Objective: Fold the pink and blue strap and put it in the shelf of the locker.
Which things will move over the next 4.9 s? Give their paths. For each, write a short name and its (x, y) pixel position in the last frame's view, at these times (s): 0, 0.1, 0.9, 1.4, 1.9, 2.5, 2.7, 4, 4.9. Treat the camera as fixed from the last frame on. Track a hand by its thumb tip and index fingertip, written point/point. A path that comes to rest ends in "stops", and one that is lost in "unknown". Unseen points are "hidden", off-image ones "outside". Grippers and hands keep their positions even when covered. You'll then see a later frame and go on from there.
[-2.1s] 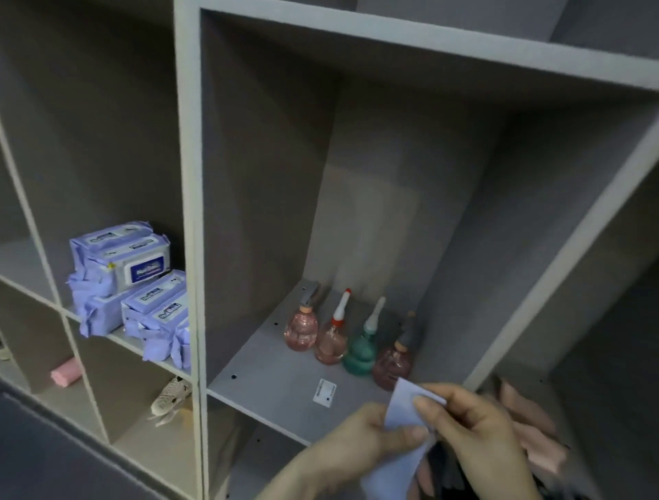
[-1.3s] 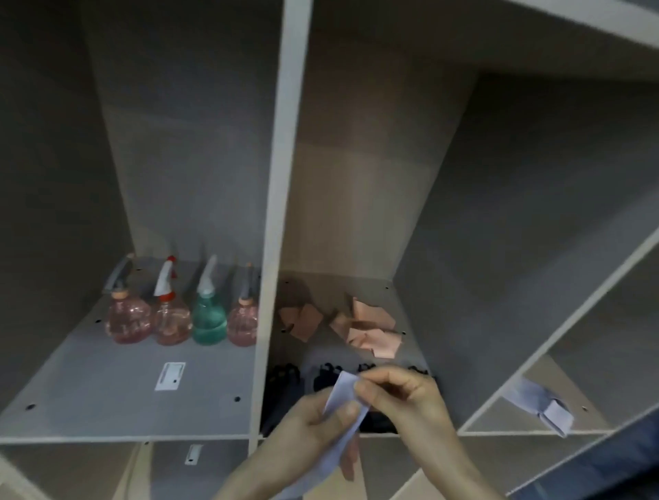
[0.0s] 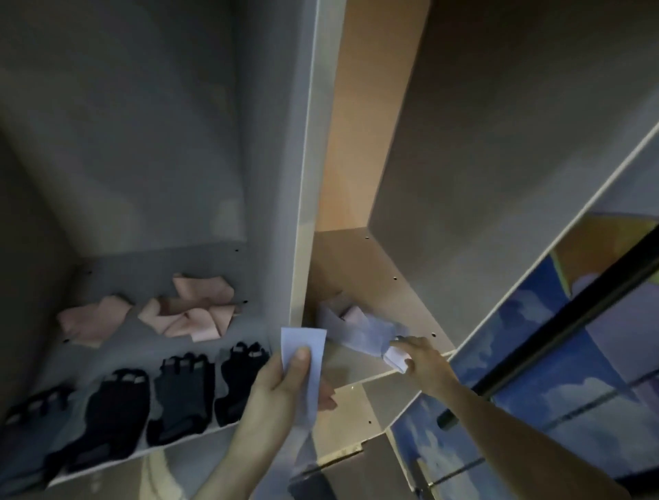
blue strap: (303, 397) (321, 379) (398, 326) (469, 279) (534, 375) hidden hidden (476, 232) (492, 320)
blue strap: (373, 338) (371, 337) (428, 257) (543, 282) (574, 336) (441, 321) (435, 331) hidden hidden
blue strap: (338, 318) (338, 318) (338, 318) (338, 318) (338, 318) (338, 326) (334, 327) (374, 306) hidden
left hand: (309, 348)/(327, 374) (317, 339)/(333, 365) (341, 288)/(354, 300) (408, 206)/(432, 224) (433, 247)/(467, 258) (358, 278)/(375, 286) (350, 272)/(368, 279) (410, 220)/(458, 241) (456, 264)/(455, 266)
right hand: (410, 356)/(392, 343) (406, 368)/(389, 357) (412, 218)/(420, 215) (439, 214)/(447, 212) (438, 247)/(447, 253) (389, 344)/(366, 328) (395, 372)/(376, 351) (423, 255)/(442, 250) (432, 241)/(437, 237)

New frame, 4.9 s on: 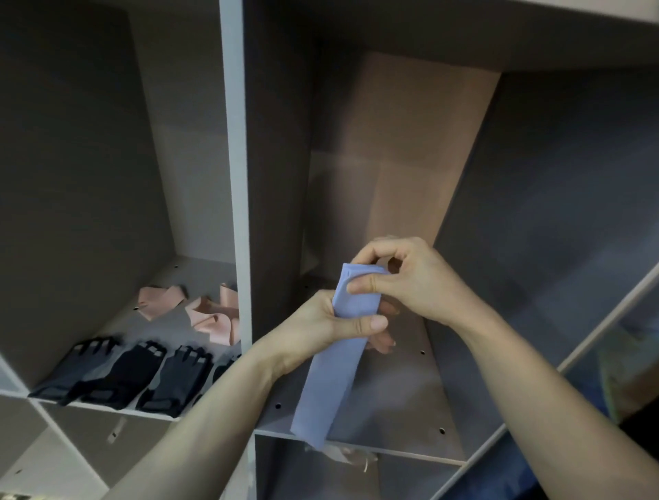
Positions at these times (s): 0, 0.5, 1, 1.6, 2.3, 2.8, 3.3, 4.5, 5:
blue strap: (334, 361) (286, 350) (394, 328) (378, 383) (360, 419) (361, 421) (341, 422) hidden hidden
pink strap: (211, 321) (211, 321) (211, 321) (211, 321) (211, 321) (211, 321) (211, 321) (182, 309) (187, 283)
left hand: (381, 318)/(388, 323) (344, 314)/(356, 298) (393, 358)/(398, 346) (318, 368)/(316, 366) (281, 410)/(289, 389) (293, 406)/(294, 389) (132, 411)/(128, 389) (95, 299)/(98, 287) (101, 287)/(107, 277)
right hand: (346, 284)/(351, 281) (352, 259)/(364, 306) (414, 251)/(411, 253) (444, 383)/(440, 379) (422, 427)/(425, 431) (418, 429)/(431, 430) (264, 446)/(257, 413) (185, 303)/(183, 295) (177, 252)/(176, 252)

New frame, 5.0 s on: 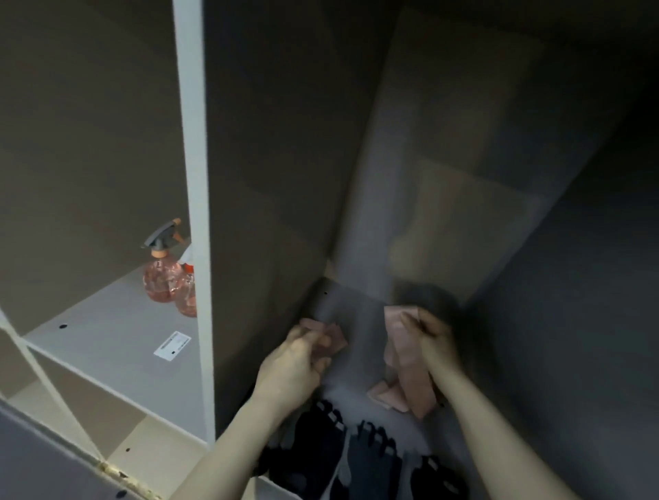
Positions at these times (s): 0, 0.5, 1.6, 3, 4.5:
pink strap: (410, 361) (347, 342) (319, 337) (310, 359) (291, 376)
pink strap: (387, 392) (387, 392) (405, 362) (394, 299) (385, 377)
left hand: (329, 354)/(329, 336) (374, 275)/(375, 281) (325, 292)/(331, 320) (336, 281)/(363, 302) (384, 255)/(391, 275)
right hand: (403, 317)/(398, 315) (381, 293)/(387, 293) (384, 373)/(382, 365) (431, 254)/(426, 227) (418, 270)/(405, 266)

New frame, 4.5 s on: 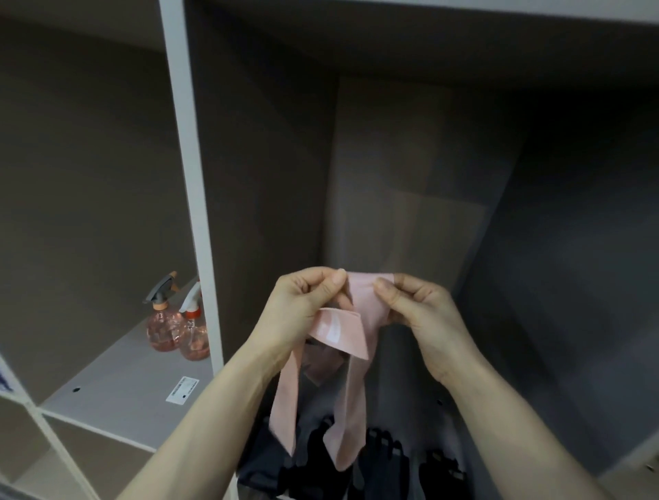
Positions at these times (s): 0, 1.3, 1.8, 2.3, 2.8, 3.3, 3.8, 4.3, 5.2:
pink strap: (290, 381) (280, 386) (298, 375) (277, 382) (298, 386) (340, 351) (334, 348) (342, 338) (292, 350)
pink strap: (358, 366) (387, 365) (355, 355) (346, 361) (344, 345) (347, 421) (331, 404) hidden hidden
left hand: (346, 277)/(356, 291) (370, 314)/(359, 330) (358, 284)/(369, 290) (322, 234)/(330, 289) (342, 263)/(341, 288) (359, 276)/(358, 262) (354, 269)/(350, 273) (369, 282)/(377, 274) (290, 310)/(300, 311)
right hand: (374, 283)/(364, 283) (393, 318)/(384, 329) (385, 290)/(366, 292) (375, 263)/(366, 269) (375, 276)/(369, 281) (370, 269)/(361, 276) (369, 262)/(355, 279) (345, 254)/(339, 257) (311, 399)/(309, 393)

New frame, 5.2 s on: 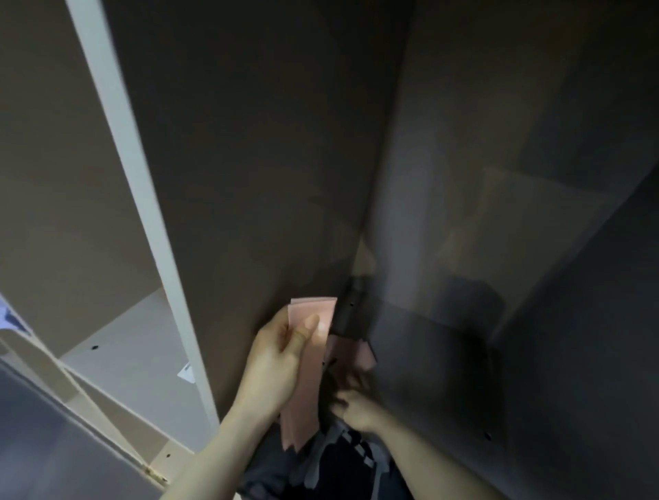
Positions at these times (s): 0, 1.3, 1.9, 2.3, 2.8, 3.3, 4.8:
pink strap: (308, 371) (371, 380) (348, 416) (343, 421) (363, 421) (352, 441) hidden
pink strap: (351, 357) outside hidden hidden hidden hidden hidden
left hand: (313, 315)/(325, 319) (394, 299)/(403, 309) (382, 301)/(395, 304) (377, 293)/(394, 298) (391, 298)/(399, 293) (393, 300)/(396, 296) unknown
right hand: (331, 403)/(331, 393) (414, 295)/(419, 261) (407, 300)/(414, 252) (420, 287)/(420, 247) (423, 291)/(423, 247) (426, 309)/(418, 257) unknown

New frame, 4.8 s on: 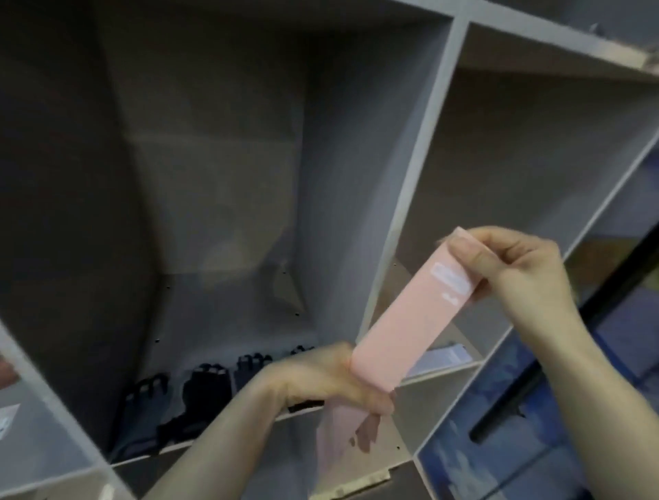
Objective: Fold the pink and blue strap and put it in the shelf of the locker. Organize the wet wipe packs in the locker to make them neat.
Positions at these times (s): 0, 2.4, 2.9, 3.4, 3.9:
pink strap: (396, 340) hidden (413, 347) hidden hidden

